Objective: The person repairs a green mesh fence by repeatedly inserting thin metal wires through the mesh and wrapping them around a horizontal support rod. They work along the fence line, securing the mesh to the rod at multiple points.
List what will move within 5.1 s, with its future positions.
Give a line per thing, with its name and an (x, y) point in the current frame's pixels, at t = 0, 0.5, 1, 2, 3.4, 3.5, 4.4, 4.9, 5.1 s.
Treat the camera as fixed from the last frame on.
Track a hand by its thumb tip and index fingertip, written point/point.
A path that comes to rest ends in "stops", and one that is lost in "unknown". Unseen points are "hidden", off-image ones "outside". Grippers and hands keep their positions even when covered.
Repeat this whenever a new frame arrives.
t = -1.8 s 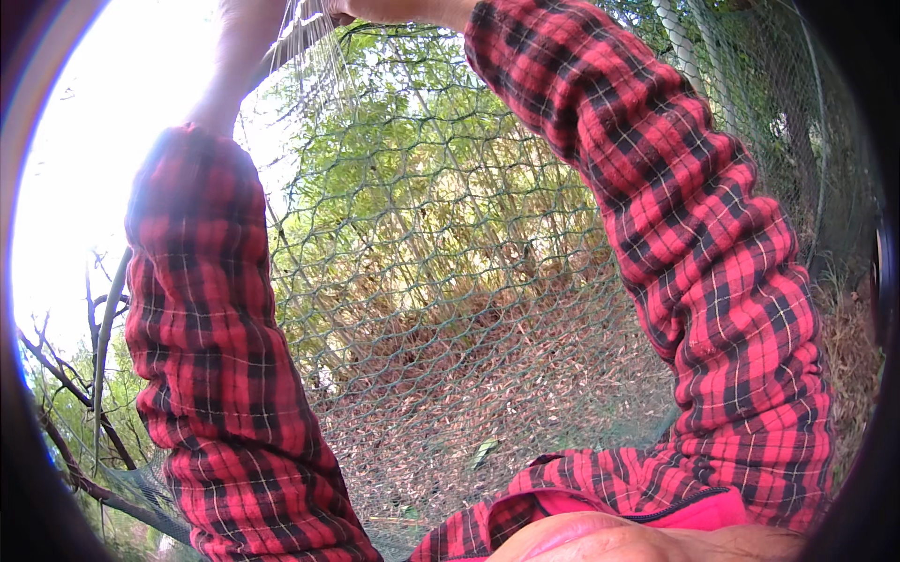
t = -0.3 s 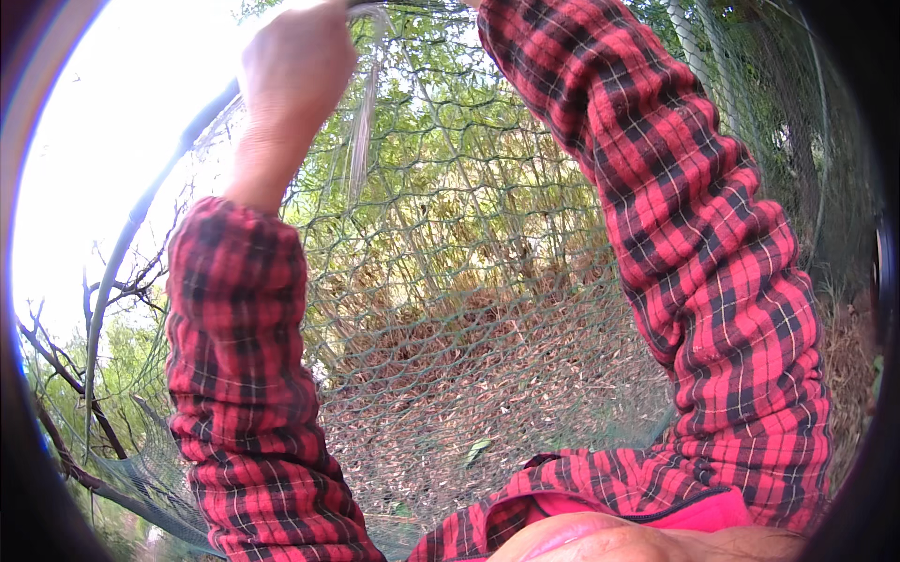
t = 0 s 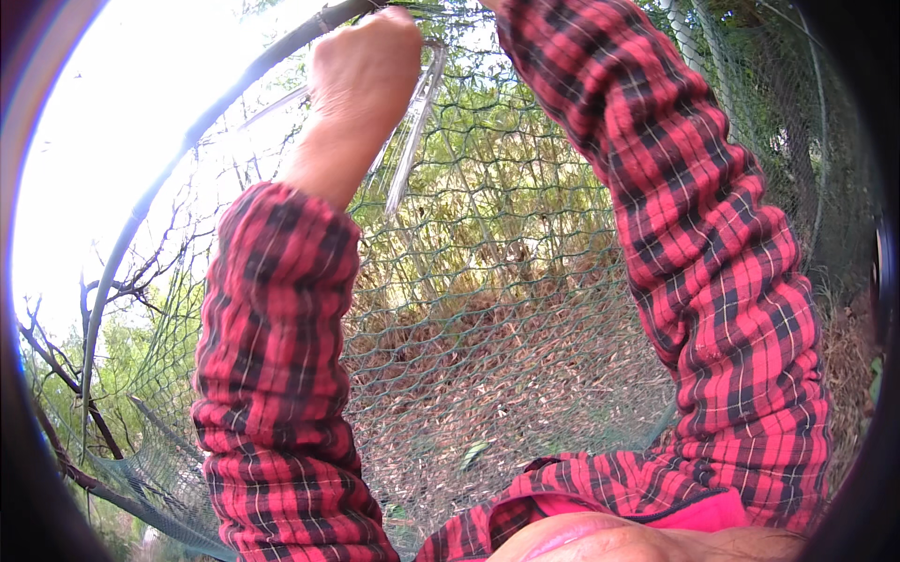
bundle of thin metal wires: (422, 98) (303, 17) (371, 89) (187, 151) (395, 425) (393, 419) (540, 387) (552, 411) (550, 404)
green mesh netting: (471, 267) (438, 260) (455, 266) (423, 260) (497, 267) stops
left hand: (374, 36)/(375, 28) outside (355, 1)/outside (161, 104)/(165, 93) (378, 390)/(384, 364) (386, 403)/(391, 378) (546, 428)/(534, 433) (578, 439)/(575, 451) (585, 445)/(585, 441)
right hand: outside outside outside outside (399, 460)/(400, 449) (408, 454)/(407, 447) (549, 399)/(539, 404) (581, 407)/(573, 416) (575, 420)/(569, 426)

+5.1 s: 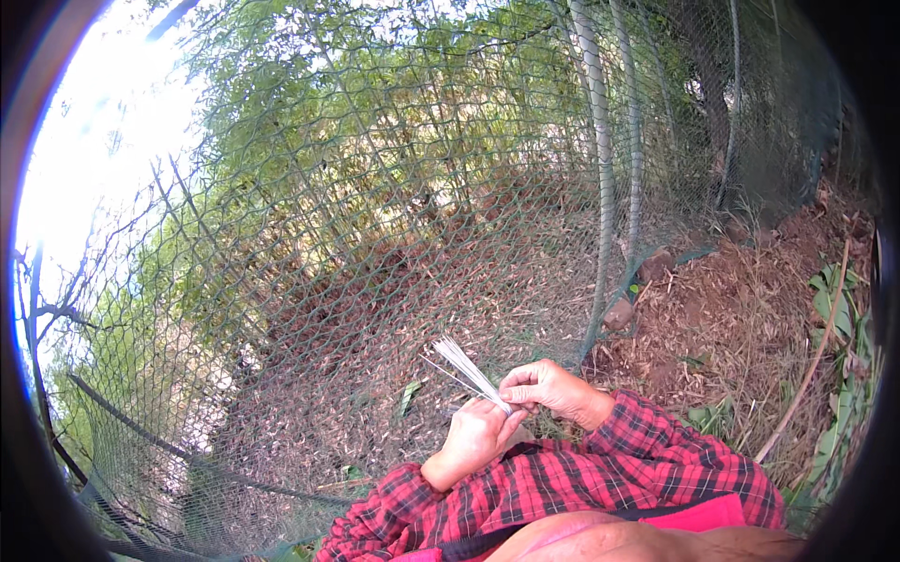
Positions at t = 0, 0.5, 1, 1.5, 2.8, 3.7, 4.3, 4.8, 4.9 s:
bundle of thin metal wires: (475, 377) (472, 375) (488, 410) (482, 449) outside (98, 486) hidden hidden hidden
single thin metal wire: hidden hidden hidden hidden hidden (485, 453) (44, 327) hidden hidden
green mesh netting: (380, 260) (380, 260) (380, 260) (380, 260) (380, 260) (249, 393) (216, 366) (190, 365) (199, 362)
left hand: (519, 414)/(519, 409) (510, 410)/(506, 400) (525, 442)/(517, 437) (504, 462)/(514, 466) (236, 554)/(220, 550) (94, 433)/(85, 417) unknown
right hand: (503, 394)/(499, 398) (512, 374)/(507, 382) (509, 414)/(509, 422) (500, 445)/(504, 456) (527, 376)/(520, 380) (487, 339)/(470, 352) (52, 352)/(42, 326) unknown

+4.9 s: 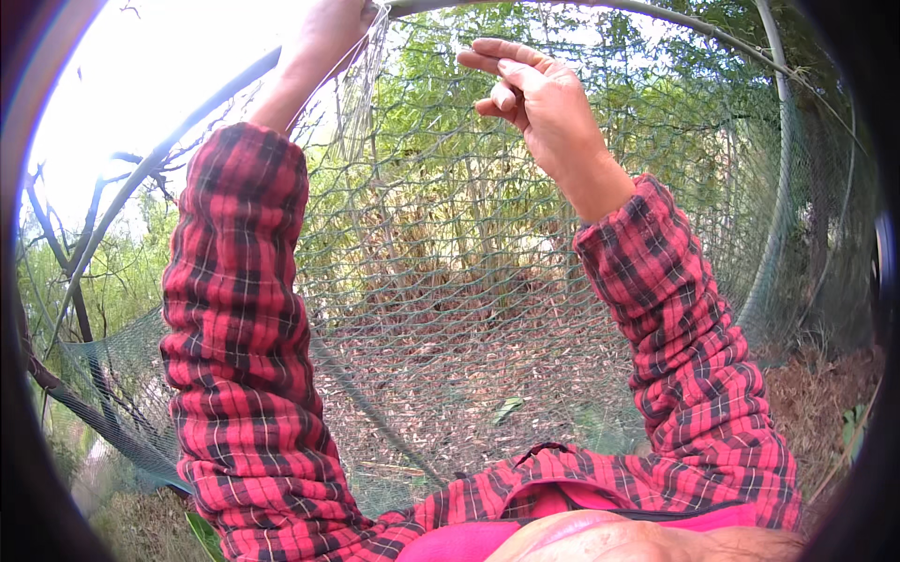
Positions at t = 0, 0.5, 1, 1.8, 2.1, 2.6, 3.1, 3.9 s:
bundle of thin metal wires: (371, 49) (375, 41) (371, 44) (404, 53) (508, 220) (579, 325) (588, 361) (582, 375)
single thin metal wire: (471, 56) (449, 97) (414, 68) (578, 185) (592, 189) (566, 259) (586, 323) (558, 324)
green mesh netting: (450, 274) (437, 276) (431, 261) (669, 242) stops
left hand: (357, 11)/(355, 9) (369, 9)/(364, 12) (371, 13)/(364, 17) outside/(414, 16) (588, 135)/(578, 162) (599, 301)/(597, 310) (600, 332)/(600, 342) (587, 346)/(588, 356)
right hand: (505, 63)/(475, 48) (453, 42)/(443, 35) (439, 30)/(434, 23) (646, 111)/(630, 96) (615, 139)/(599, 129) (604, 285)/(599, 274) (613, 335)/(613, 320) (596, 345)/(608, 347)

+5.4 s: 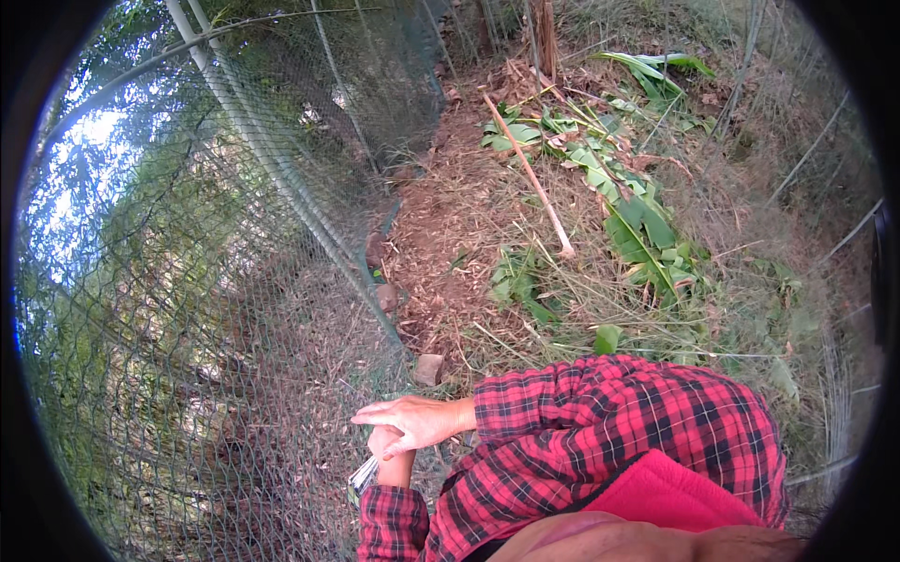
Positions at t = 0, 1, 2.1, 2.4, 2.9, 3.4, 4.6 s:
bundle of thin metal wires: (366, 471) (410, 422) (357, 479) (356, 507) (343, 532) (384, 492) (354, 544)
single thin metal wire: hidden hidden (346, 420) (367, 450) (406, 497) (361, 467) (339, 509)
left hand: (404, 425)/(396, 420) (410, 424)/(409, 426) (370, 461)/(366, 438) (351, 500)/(359, 473) (352, 513)/(365, 494) (410, 488)/(423, 475) (357, 522)/(359, 502)
right hand: (384, 453)/(353, 419) (422, 436)/(404, 427) (369, 452)/(377, 464) (443, 521)/(450, 513) (407, 491)/(396, 484) (349, 426)/(344, 433) (424, 519)/(418, 529)

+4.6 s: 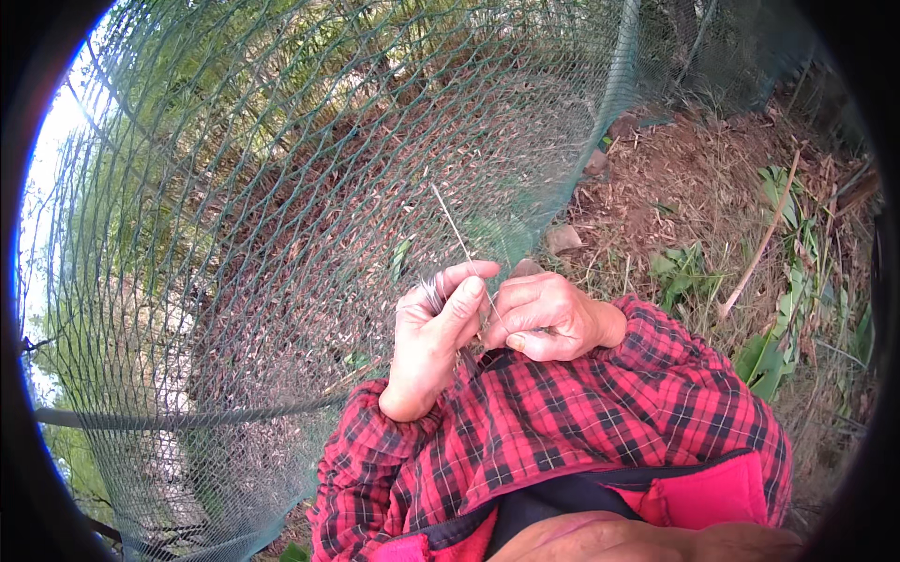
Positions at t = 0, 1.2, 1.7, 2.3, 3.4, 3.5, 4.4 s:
bundle of thin metal wires: (433, 292) (416, 313) (422, 303) (393, 308) (260, 451) (242, 449) hidden
single thin metal wire: (464, 250) (434, 285) (428, 265) (420, 283) (425, 208) (419, 194) outside
green mesh netting: (302, 197) (302, 197) (302, 197) (302, 197) (302, 197) (302, 197) (279, 197)
left hand: (471, 280)/(489, 265) (457, 309)/(468, 311) (456, 289)/(465, 290) (435, 286)/(446, 282) (262, 469)/(193, 373) (204, 469)/(166, 363) unknown
right hand: (513, 341)/(497, 342) (558, 533)/outside (473, 298)/(470, 262) (487, 307)/(464, 309) (515, 241)/(490, 257) (512, 235)/(483, 248) (403, 24)/(315, 20)

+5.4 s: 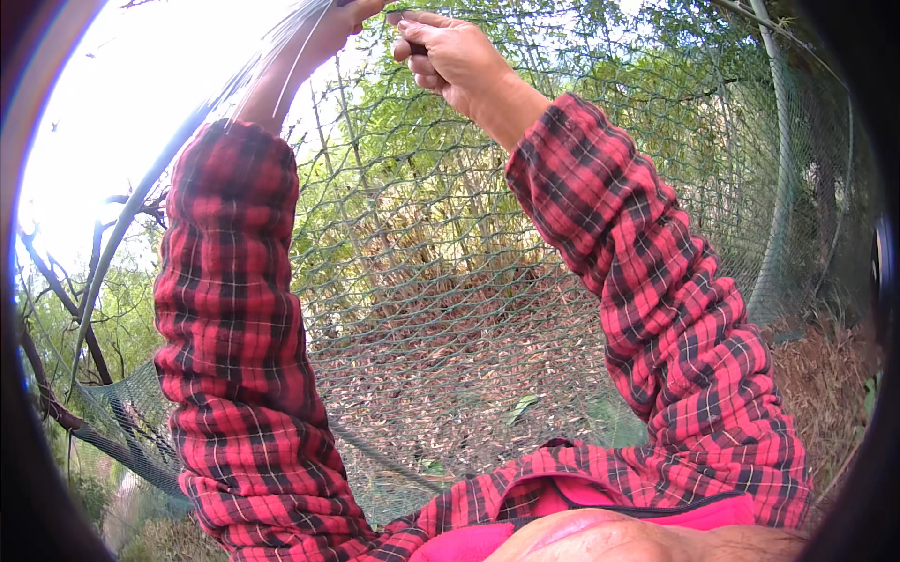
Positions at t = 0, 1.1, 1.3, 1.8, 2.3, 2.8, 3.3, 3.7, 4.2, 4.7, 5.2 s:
bundle of thin metal wires: (288, 39) (378, 22) (391, 33) (402, 48) (399, 42) (412, 65) (375, 48) (357, 61) (386, 52) (459, 104) (277, 23)
single thin metal wire: (401, 14) (447, 38) (454, 43) (533, 48) hidden hidden hidden hidden hidden hidden hidden
green mesh netting: (450, 267) (487, 261) (492, 265) (496, 267) (501, 259) (498, 264) (489, 271) stops
left hand: (366, 6)/(355, 9) outside outside outside (417, 3)/outside (418, 6)/outside (388, 15)/outside (367, 24)/outside (376, 6)/outside (451, 5)/(439, 6) outside
right hand: (404, 26)/(387, 24) (433, 43)/(438, 55) (452, 46)/(454, 56) (471, 30)/(447, 24) outside outside (411, 18)/(400, 17) (407, 25)/(384, 28) outside/(402, 3) outside outside

